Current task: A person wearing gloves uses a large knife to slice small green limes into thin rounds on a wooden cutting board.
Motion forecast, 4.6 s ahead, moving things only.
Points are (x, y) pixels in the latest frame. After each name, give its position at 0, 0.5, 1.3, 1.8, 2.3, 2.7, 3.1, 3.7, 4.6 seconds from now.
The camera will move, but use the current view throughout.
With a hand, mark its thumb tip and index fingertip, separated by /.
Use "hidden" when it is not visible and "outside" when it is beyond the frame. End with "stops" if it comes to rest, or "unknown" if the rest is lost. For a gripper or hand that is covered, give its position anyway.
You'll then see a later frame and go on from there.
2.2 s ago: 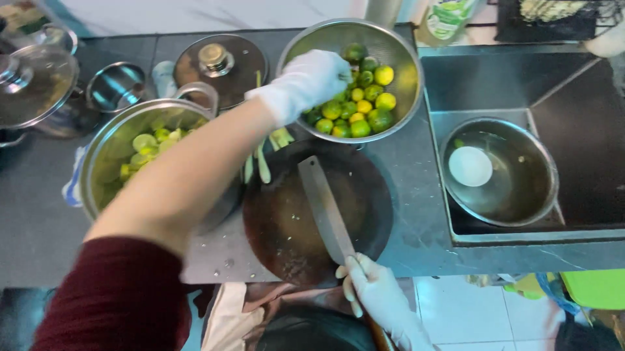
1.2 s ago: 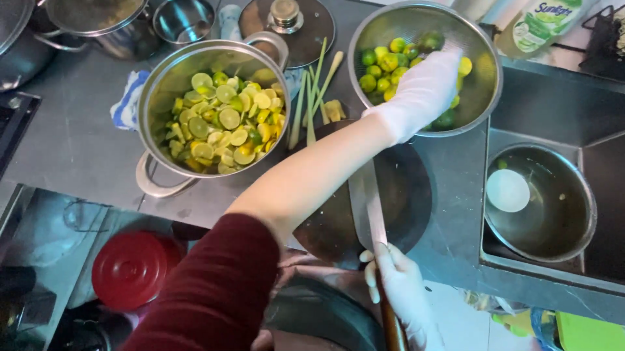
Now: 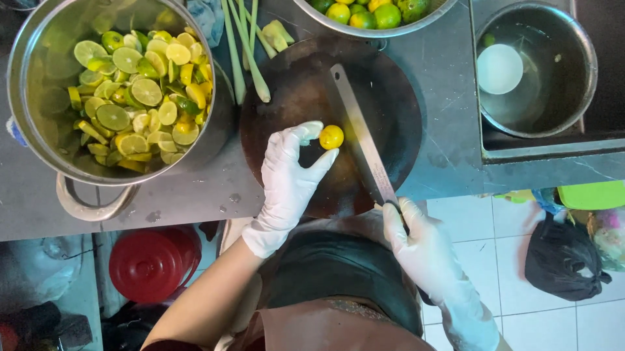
large knife with wooden handle: (372, 164) (369, 172) (366, 164) (357, 153) (360, 148) (339, 123) (348, 151) (373, 139) (341, 133)
small yellow lime: (331, 137) (334, 139) (335, 142) (333, 142) (333, 141) (332, 138) (331, 136) (334, 145) (337, 149)
left hand: (333, 151)/(318, 126) (329, 154)/(328, 125) (335, 157)/(328, 132) (336, 156)/(329, 131) (333, 155)/(323, 135) (333, 153)/(324, 131) (334, 149)/(325, 127) (333, 160)/(326, 140) (338, 164)/(330, 147)
right hand: (387, 209)/(391, 202) (382, 219)/(386, 209) (387, 217)/(393, 219) (369, 200)/(374, 206) (378, 196)/(383, 197) (355, 164)/(361, 169) (364, 196)/(372, 209) (381, 186)/(382, 187) (354, 179)/(362, 180)

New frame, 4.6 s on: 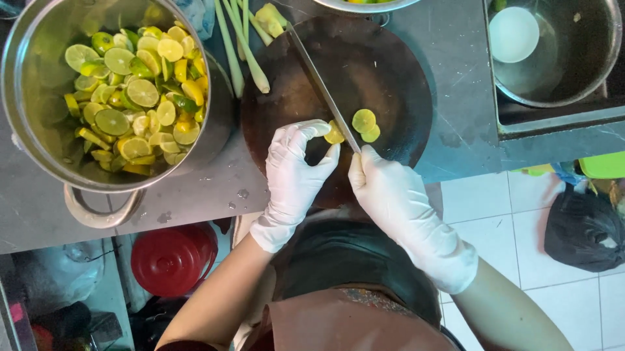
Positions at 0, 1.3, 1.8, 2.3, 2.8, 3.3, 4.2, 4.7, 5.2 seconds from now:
large knife with wooden handle: (338, 115) (360, 147) (357, 149) (329, 115) (364, 143) (369, 180) (356, 141) (360, 131) (377, 130)
small yellow lime: (334, 133) (322, 121) (319, 123) (326, 125) (320, 144) (360, 122) hidden hidden hidden
left hand: (336, 148)/(327, 131) (320, 132)/(313, 121) (319, 131)/(312, 121) (326, 138)/(323, 131) (304, 141)/(306, 123) (370, 123)/(360, 91) outside unknown
right hand: (355, 162)/(363, 164) (411, 212)/(391, 186) (385, 206)/(393, 188) (350, 166)/(360, 163) (381, 191)/(370, 196) (377, 194)/(364, 218) (376, 162)/(365, 190) (377, 160)/(368, 184) (392, 165)/(386, 191)

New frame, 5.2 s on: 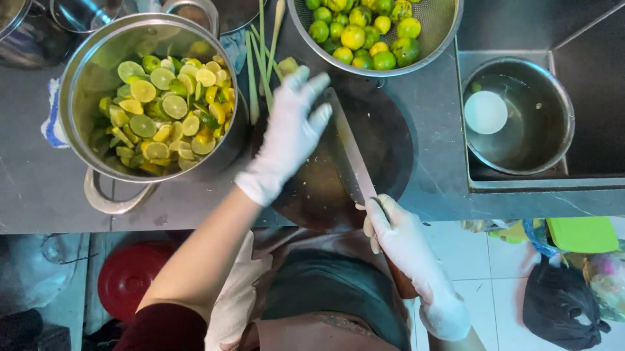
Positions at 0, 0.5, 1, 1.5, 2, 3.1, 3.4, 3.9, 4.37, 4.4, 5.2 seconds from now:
large knife with wooden handle: (357, 171) (355, 172) (369, 177) (366, 183) (358, 190) (378, 206) (378, 205) (361, 196) (353, 164) (353, 162) (342, 166)
small green lime: hidden (280, 184) (326, 157) (324, 149) (332, 161) (333, 154) stops
left hand: (326, 105)/(321, 70) (293, 190)/(290, 154) (332, 173)/(328, 144) (322, 167)/(320, 134) (331, 178)/(329, 145) (335, 169)/(326, 142) (333, 169)/(325, 142) (331, 172)/(324, 145) (336, 173)/(326, 149) (335, 172)/(326, 149) (328, 166)/(323, 148)
right hand: (367, 201)/(360, 224) (362, 218)/(364, 198) (375, 230)/(379, 209) (378, 231)/(379, 213) (371, 232)/(374, 215) (405, 250)/(402, 248) (398, 247)/(393, 248) (380, 239)/(380, 240) (368, 204)/(367, 204) (368, 207)/(369, 206) (359, 211)/(361, 211)

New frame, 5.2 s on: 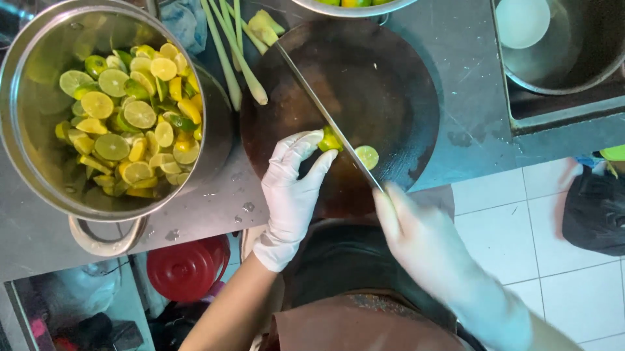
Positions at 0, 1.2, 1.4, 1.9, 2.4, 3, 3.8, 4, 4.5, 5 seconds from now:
large knife with wooden handle: (350, 148) (355, 136) (359, 131) (362, 174) (344, 141) (357, 162) (340, 143) (360, 148) (349, 162) (321, 127)
small green lime: (330, 139) (333, 140) (314, 150) (325, 142) (312, 135) (322, 144) (315, 146) (316, 143) (317, 144) (310, 141)
left hand: (332, 153)/(321, 133) (336, 157)/(327, 129) (325, 164)/(310, 130) (329, 159)/(314, 135) (313, 149)/(302, 129) (326, 152)/(314, 132) (311, 154)/(305, 139) (309, 151)/(303, 136) (319, 155)/(309, 141) (310, 150)/(306, 140)
right hand: (379, 200)/(381, 196) (374, 181)/(382, 174) (380, 191)/(390, 179) (391, 225)/(395, 221) (366, 177)/(371, 177) (382, 215)/(393, 204) (363, 188)/(368, 184) (378, 205)/(386, 196) (375, 223)/(386, 205) (337, 177)/(350, 171)

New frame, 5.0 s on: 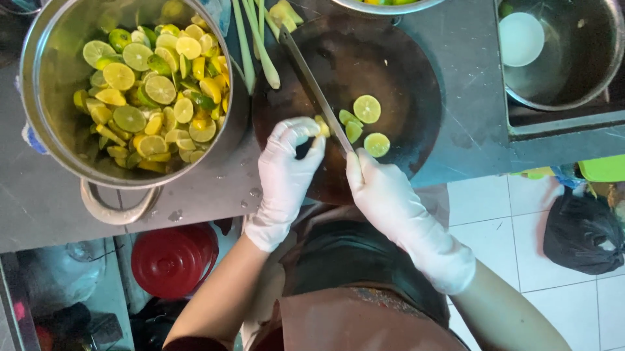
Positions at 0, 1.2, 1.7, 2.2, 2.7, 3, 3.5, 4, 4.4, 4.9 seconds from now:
large knife with wooden handle: (330, 117) (301, 192) (365, 151) (367, 142) (370, 141) (369, 143) (388, 151) (392, 153) (389, 155) (383, 161)
blemished yellow-green lime: hidden hidden hidden hidden hidden hidden (357, 94) (352, 127) (352, 124) (347, 123)
left hand: (321, 136)/(317, 126) (178, 48)/(189, 17) outside outside outside outside (347, 113)/(348, 65) (360, 146)/(361, 102) (349, 143)/(348, 113) (352, 138)/(342, 115)
right hand: (343, 165)/(354, 163) (342, 216)/(326, 256) (388, 180)/(372, 209) (391, 160)/(374, 192) (392, 163)/(372, 195) (392, 170)/(371, 198) (407, 190)/(386, 204) (406, 200)/(389, 204) (407, 204)/(396, 202) (410, 213)/(409, 208)

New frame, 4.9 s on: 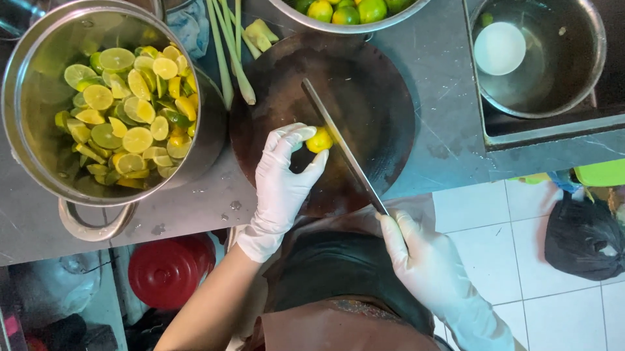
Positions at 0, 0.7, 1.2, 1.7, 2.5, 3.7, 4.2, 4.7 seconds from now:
large knife with wooden handle: (359, 175) (353, 170) (346, 141) (333, 131) (345, 160) (353, 147) (350, 163) (342, 155)
right hand: (385, 227)/(386, 222) (372, 213)/(381, 206) (360, 180)/(364, 186) (349, 173)/(359, 169) (375, 209)/(380, 212) (369, 179)/(371, 216) (373, 209)/(380, 206) (359, 199)/(366, 192)

